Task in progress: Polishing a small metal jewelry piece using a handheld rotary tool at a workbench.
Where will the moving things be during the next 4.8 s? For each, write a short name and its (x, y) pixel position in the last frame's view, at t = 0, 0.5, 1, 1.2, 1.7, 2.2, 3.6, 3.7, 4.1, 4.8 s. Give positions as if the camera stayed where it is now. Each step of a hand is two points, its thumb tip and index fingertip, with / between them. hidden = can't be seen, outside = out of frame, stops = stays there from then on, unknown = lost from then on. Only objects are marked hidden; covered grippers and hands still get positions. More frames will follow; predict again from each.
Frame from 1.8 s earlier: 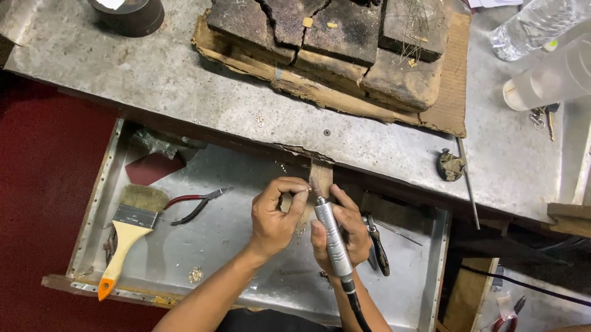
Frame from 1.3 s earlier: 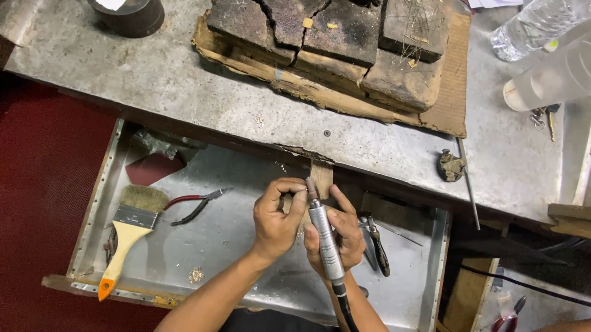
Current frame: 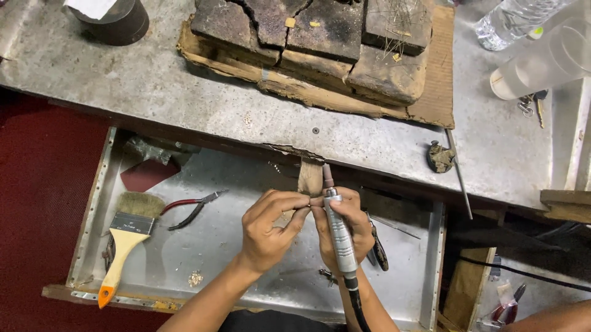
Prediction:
silver rotary tool handpiece: (340, 232) (328, 240) (327, 241) (326, 245) (333, 234) (330, 234) (345, 242) (343, 241) (347, 241) (329, 234)
small metal jewelry piece: (309, 205) (302, 186) (303, 185) (300, 184) (303, 175) (302, 175) (314, 214) (313, 216) (311, 205) (303, 174)
left hand: (309, 208)/(306, 200) (298, 189)/(298, 186) (297, 188)/(297, 185) (296, 188)/(297, 186) (299, 180)/(297, 178) (300, 180)/(298, 180) (310, 217)/(312, 212) (310, 220)/(310, 214) (305, 207)/(305, 204) (298, 179)/(297, 178)
right hand: (317, 209)/(331, 205) (314, 228)/(330, 215) (314, 226)/(327, 218) (313, 229)/(326, 221) (319, 217)/(332, 208) (313, 216)/(327, 207) (318, 219)/(333, 212) (318, 220)/(329, 213) (322, 233)/(334, 207) (314, 217)/(329, 208)

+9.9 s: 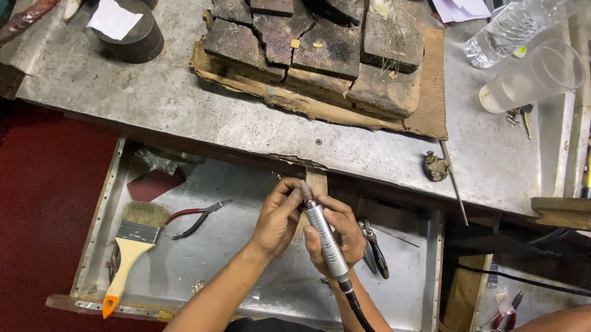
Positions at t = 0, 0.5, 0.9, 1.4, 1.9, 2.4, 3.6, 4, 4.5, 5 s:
silver rotary tool handpiece: (327, 240) (323, 237) (326, 234) (329, 235) (342, 239) (343, 241) (329, 245) (326, 245) (330, 244) (324, 242)
small metal jewelry piece: (301, 187) (298, 186) (301, 188) (301, 189) (310, 213) (311, 214) (302, 191) (300, 192) (303, 191) (299, 195)
left hand: (300, 191)/(304, 190) (299, 190)/(302, 190) (299, 190)/(303, 188) (299, 187)/(303, 188) (306, 209)/(306, 214) (312, 215)/(312, 212) (302, 193)/(297, 194) stops
right hand: (308, 228)/(325, 214) (304, 226)/(321, 211) (309, 223)/(324, 209) (307, 221)/(324, 209) (311, 214)/(328, 208) (314, 213)/(330, 210) (316, 231)/(327, 219) (314, 232)/(324, 223) (316, 229)/(327, 218) (307, 228)/(320, 217)

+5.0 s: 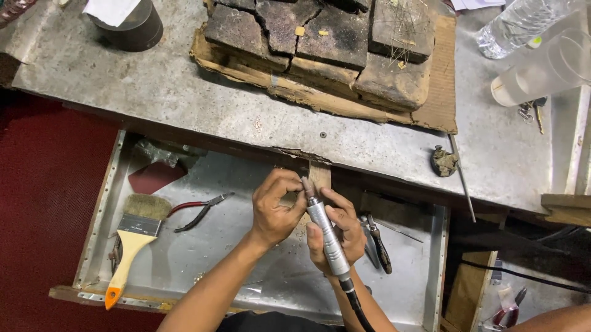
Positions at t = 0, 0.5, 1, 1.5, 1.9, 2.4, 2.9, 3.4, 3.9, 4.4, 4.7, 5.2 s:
silver rotary tool handpiece: (329, 238) (334, 234) (350, 238) (340, 237) (334, 244) (338, 244) (338, 245) (339, 244) (339, 243) (335, 246) (339, 239) (365, 241)
small metal jewelry piece: (304, 189) (308, 190) (319, 204) (315, 208) (308, 187) (308, 186) (308, 188) (309, 187) (309, 186) (307, 187) (309, 187) (329, 219)
left hand: (306, 189)/(300, 190) (307, 192)/(302, 190) (322, 210)/(322, 206) (311, 207)/(312, 206) (306, 186)/(304, 186) (308, 184)/(307, 187) (307, 185)/(306, 188) (306, 185)/(306, 187) (306, 185)/(306, 188) (307, 186)/(306, 187) (305, 188)/(306, 188) (323, 218)/(326, 217)
right hand: (311, 224)/(325, 212) (318, 221)/(333, 208) (322, 210)/(342, 206) (316, 208)/(328, 207) (317, 229)/(332, 214) (321, 231)/(332, 219) (321, 232)/(331, 221) (324, 231)/(333, 220) (323, 229)/(333, 219) (318, 232)/(329, 222) (322, 225)/(335, 214) (331, 218)/(350, 210)

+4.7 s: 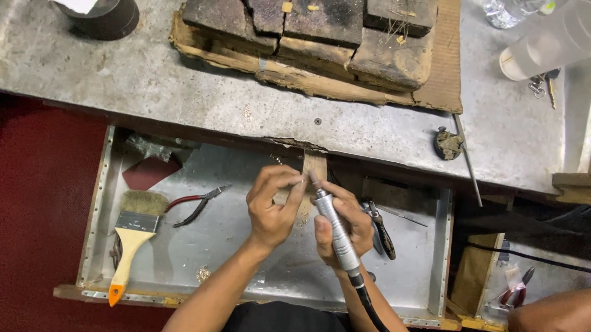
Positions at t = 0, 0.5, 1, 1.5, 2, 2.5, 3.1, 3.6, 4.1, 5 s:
silver rotary tool handpiece: (337, 231) (364, 231) (363, 230) (338, 233) (333, 234) (330, 235) (331, 236) (333, 236) (331, 235) (336, 234)
small metal jewelry piece: (304, 177) (326, 210) (317, 199) (301, 177) stops
left hand: (300, 178)/(301, 178) (320, 209)/(322, 208) (316, 198)/(316, 197) (303, 175)/(299, 179) (303, 175)/(299, 178) (304, 174)/(300, 180) (304, 174)/(301, 180) (303, 176)/(300, 180) (307, 175)/(302, 181) (303, 179)/(302, 179)
right hand: (319, 217)/(332, 204) (328, 209)/(347, 200) (328, 224)/(340, 201) (320, 218)/(330, 208) (314, 220)/(325, 208) (313, 219)/(325, 208) (313, 222)/(325, 210) (317, 222)/(326, 210) (313, 220)/(326, 207) (321, 222)/(332, 208)

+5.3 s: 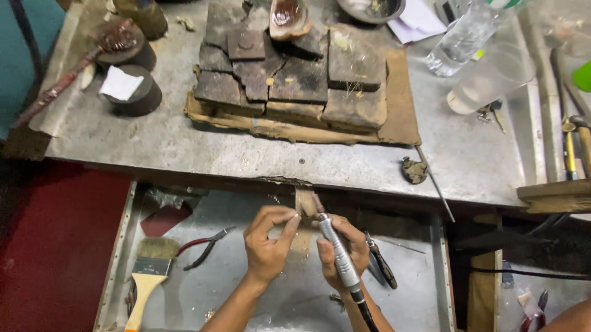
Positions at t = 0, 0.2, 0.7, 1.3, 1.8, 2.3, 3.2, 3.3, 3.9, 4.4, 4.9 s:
silver rotary tool handpiece: (338, 252) (358, 268) outside outside (312, 265) (331, 266) (332, 256) (331, 256) (330, 254) stops
small metal jewelry piece: (298, 215) (308, 236) (359, 278) (369, 292) (263, 256) (298, 248) (298, 206) stops
left hand: (297, 218)/(295, 215) (308, 239)/(306, 235) (357, 283)/(355, 280) (369, 297)/(366, 293) (263, 259)/(261, 257) (298, 253)/(296, 247) (297, 206)/(296, 207) stops
right hand: (322, 242)/(332, 225) (333, 253)/(343, 239) (381, 314)/(394, 304) outside/(415, 318) (282, 248)/(286, 241) (301, 248)/(306, 243) (319, 244)/(329, 231) (317, 246)/(328, 232) (316, 243)/(326, 229) (314, 243)/(325, 230) (311, 245)/(322, 229)

